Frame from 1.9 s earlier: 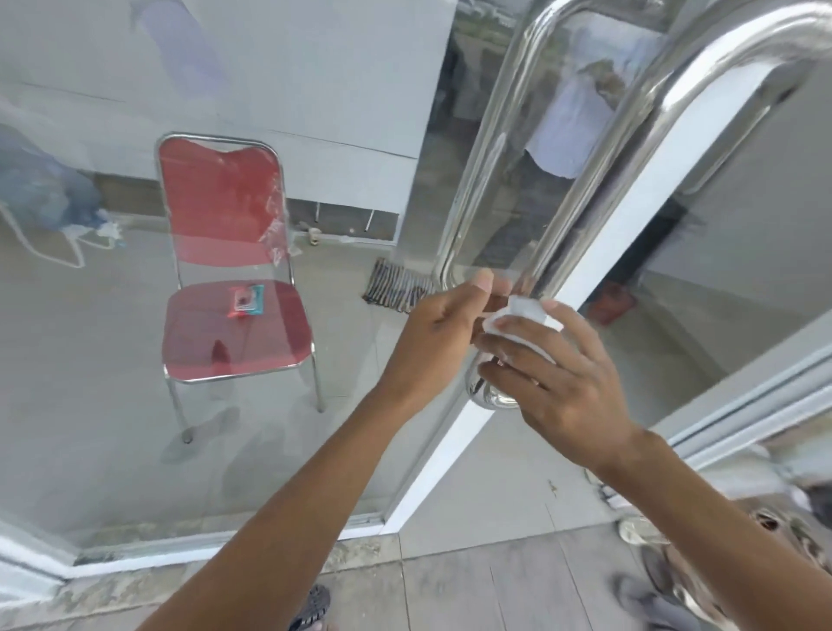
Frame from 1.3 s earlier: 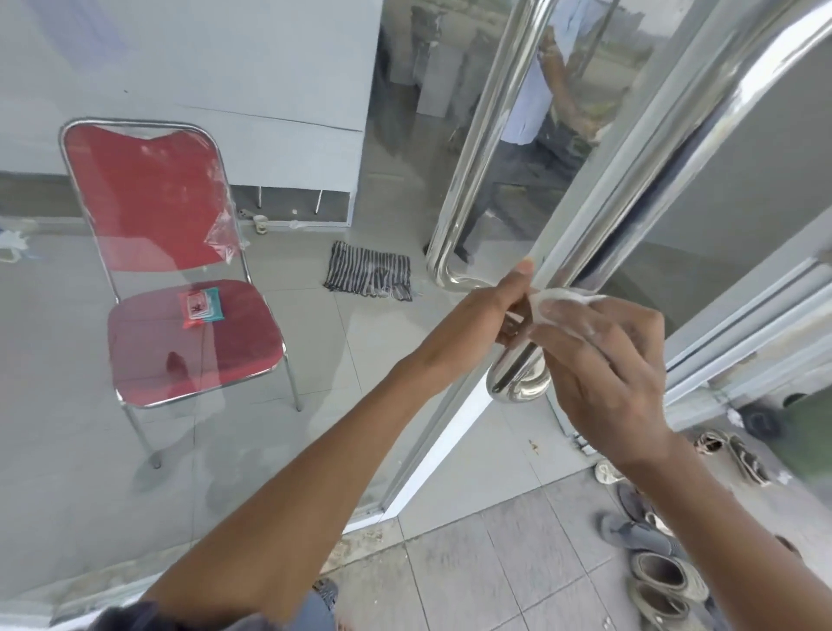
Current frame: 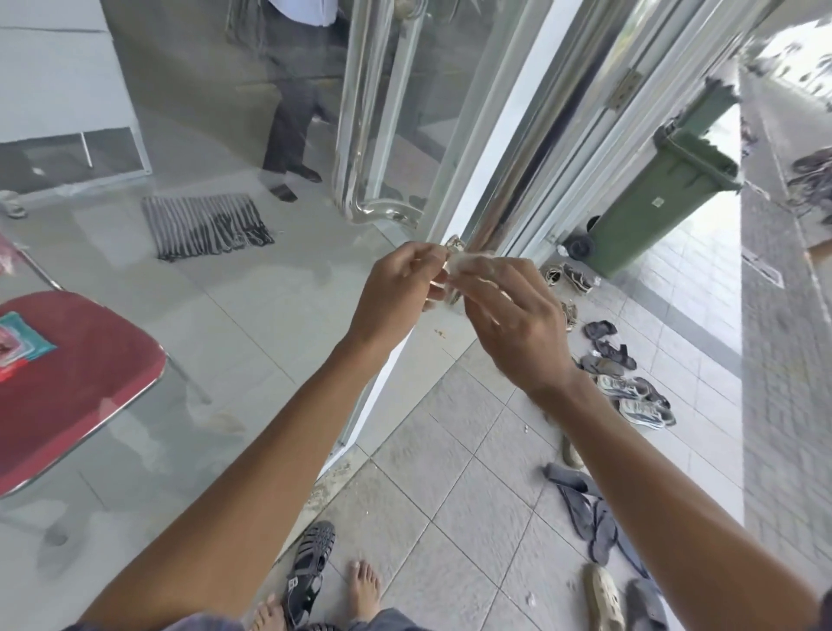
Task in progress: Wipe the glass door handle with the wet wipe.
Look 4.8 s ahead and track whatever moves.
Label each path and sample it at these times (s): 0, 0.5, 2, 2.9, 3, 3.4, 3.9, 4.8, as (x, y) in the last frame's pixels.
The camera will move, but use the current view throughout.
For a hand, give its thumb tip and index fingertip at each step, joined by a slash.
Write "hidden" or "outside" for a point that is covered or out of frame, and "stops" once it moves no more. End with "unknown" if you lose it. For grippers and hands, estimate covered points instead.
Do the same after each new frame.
white wet wipe: (462, 264) (500, 172) outside outside outside outside outside outside
left hand: (438, 249)/(450, 259) (472, 163)/(487, 174) outside outside outside outside outside outside
right hand: (468, 276)/(460, 268) (504, 207)/(488, 181) (683, 56)/outside outside outside outside outside outside

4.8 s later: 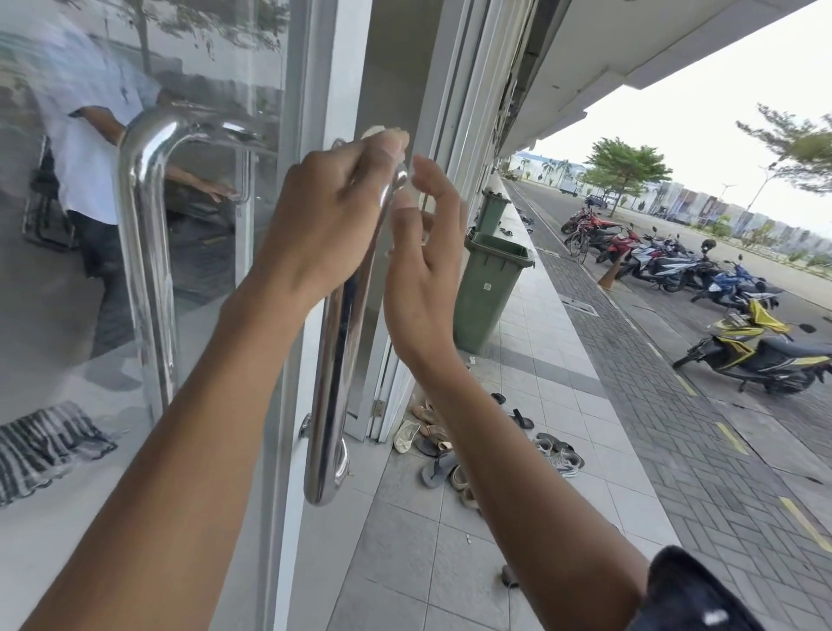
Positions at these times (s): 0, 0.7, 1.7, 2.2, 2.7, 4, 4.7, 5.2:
white wet wipe: (377, 134) (388, 133) (365, 363) (341, 492) (294, 482) (320, 500) hidden hidden
left hand: (390, 132)/(409, 132) (353, 140)/(398, 142) (293, 382)/(347, 374) (289, 440)/(340, 443) (265, 454)/(299, 465) (322, 520)/(317, 505) (332, 510)/(330, 499) (337, 503)/(315, 482)
right hand: (408, 195)/(410, 164) (406, 150)/(403, 139) (365, 368)/(354, 388) (343, 490)/(335, 501) (319, 481)/(317, 472) (348, 475)/(328, 469) (350, 432)/(325, 427) (329, 438)/(298, 451)

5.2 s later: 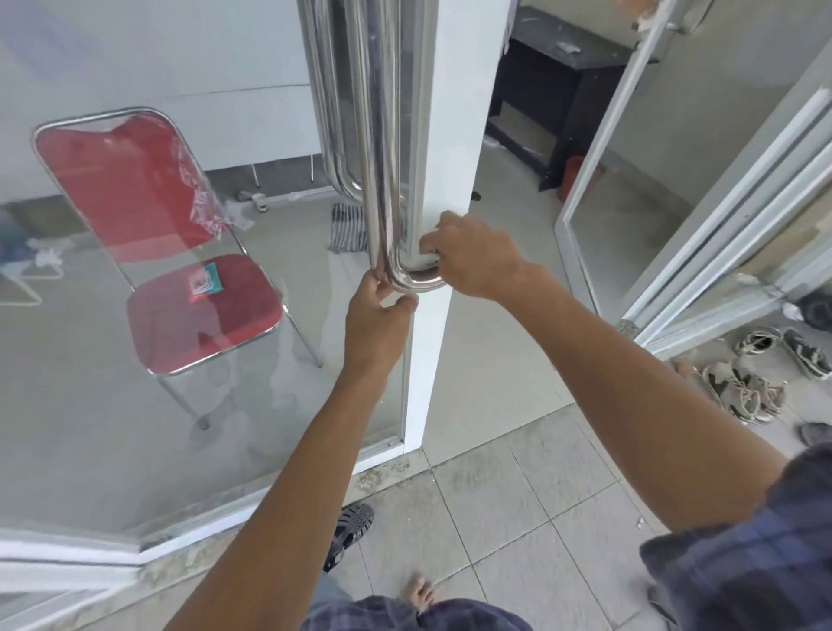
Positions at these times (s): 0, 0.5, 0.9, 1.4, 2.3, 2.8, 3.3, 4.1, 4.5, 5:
white wet wipe: hidden (436, 259) (415, 292) (443, 293) (450, 287) (456, 264) (476, 237) (479, 234) (520, 216) (479, 187)
left hand: (409, 300)/(404, 272) (420, 308)/(424, 295) (422, 311)/(431, 306) (438, 297)/(444, 296) (455, 294)/(479, 286) (414, 309)/(391, 291) (421, 300)/(405, 281) (461, 299)/(467, 292) (517, 242)/(512, 239) (475, 187)/(472, 193)
right hand: (445, 248)/(417, 246) (459, 264)/(444, 252) (439, 282)/(428, 276) (454, 293)/(456, 281) (457, 293)/(434, 290) (458, 273)/(448, 259) (487, 244)/(480, 225) (492, 224)/(479, 222) (526, 208)/(520, 195) (477, 175)/(476, 163)

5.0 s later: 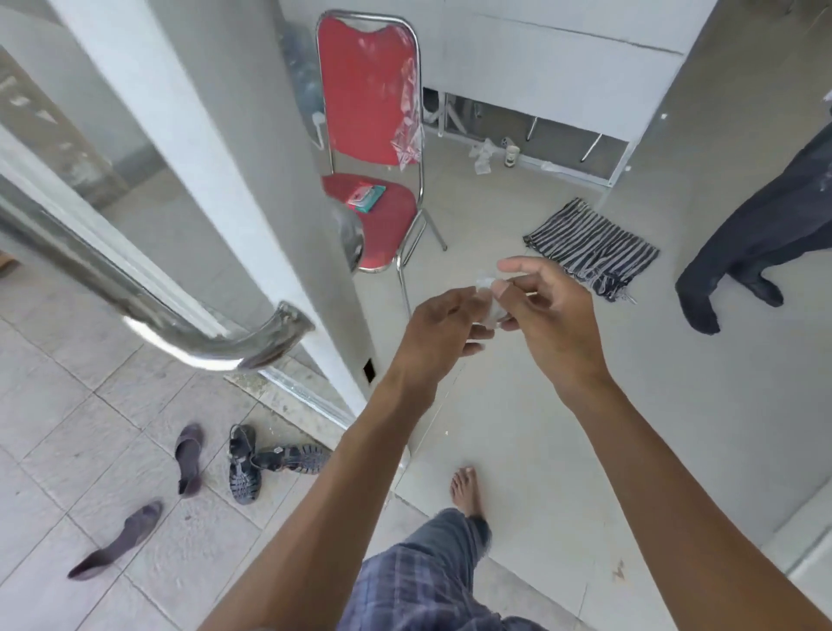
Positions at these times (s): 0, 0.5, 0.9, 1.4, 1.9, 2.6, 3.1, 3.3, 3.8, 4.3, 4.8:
white wet wipe: (489, 299) (428, 169) (366, 74) (383, 44) (367, 24) (364, 56) (339, 106) (324, 124) (261, 175) (241, 198) (224, 187)
left hand: (483, 295)/(492, 299) (427, 166)/(433, 180) (348, 83)/(366, 101) (362, 10)/(369, 34) (335, 6)/(345, 14) (327, 44)/(343, 56) (295, 97)/(311, 105) (280, 126)/(293, 133) (226, 196)/(237, 194) (219, 230)/(222, 226) (222, 216)/(207, 218)
right hand: (495, 280)/(499, 263) (445, 150)/(433, 161) (387, 69)/(388, 71) (371, 32)/(359, 64) (361, 9)/outside (344, 30)/(343, 37) (325, 92)/(318, 92) (313, 110)/(297, 117) (245, 174)/(242, 176) (232, 183)/(224, 204) (211, 171)/(213, 177)

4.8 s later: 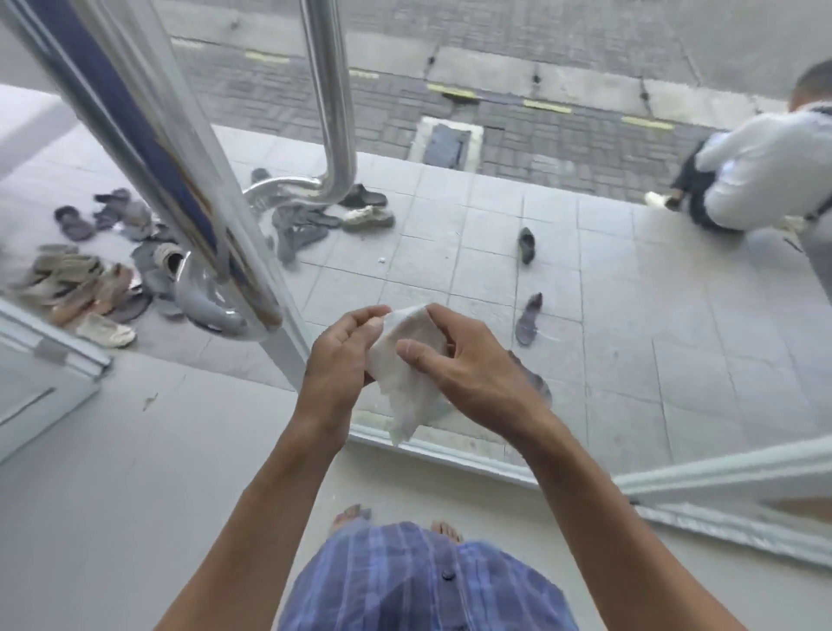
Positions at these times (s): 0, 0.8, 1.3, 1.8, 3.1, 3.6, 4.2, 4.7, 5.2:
white wet wipe: (406, 364) (348, 368) (304, 343) (278, 322) (279, 306) (248, 272) (222, 269) (205, 193) (185, 159)
left hand: (378, 320)/(393, 314) (275, 382)/(283, 365) (236, 357)/(231, 336) (238, 329)/(235, 296) (230, 323)/(206, 293) (207, 312)/(202, 279) (191, 315)/(194, 280) (180, 265)/(152, 217) (123, 200)/(95, 155)
right hand: (398, 341)/(399, 342) (363, 326)/(362, 349) (316, 283)/(292, 312) (284, 317)/(270, 284) (255, 324)/(253, 277) (246, 288)/(247, 242) (201, 280)/(217, 236) (224, 192)/(196, 234) (218, 212)/(209, 122)

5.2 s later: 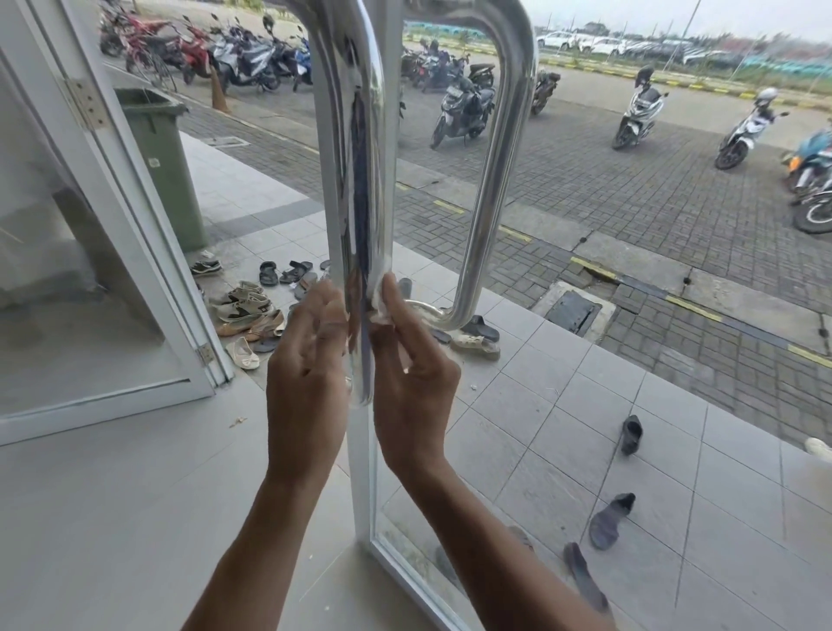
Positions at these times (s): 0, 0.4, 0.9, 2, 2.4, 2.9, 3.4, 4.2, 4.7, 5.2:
white wet wipe: (374, 289) (365, 265) (369, 305) (379, 299) (356, 255) (365, 212) (348, 133) (317, 9) outside outside
left hand: (337, 301)/(334, 273) (329, 291)/(342, 266) (320, 296)/(355, 283) (310, 295)/(320, 268) (299, 259)/(309, 231) (310, 205)/(310, 171) (287, 143)/(302, 114) (255, 2)/outside outside outside
right hand: (376, 320)/(396, 276) (384, 294)/(389, 254) (362, 301)/(352, 307) (411, 302)/(386, 258) (367, 247)/(383, 199) (373, 258)/(386, 207) (366, 156)/(390, 93) (345, 10)/outside outside outside

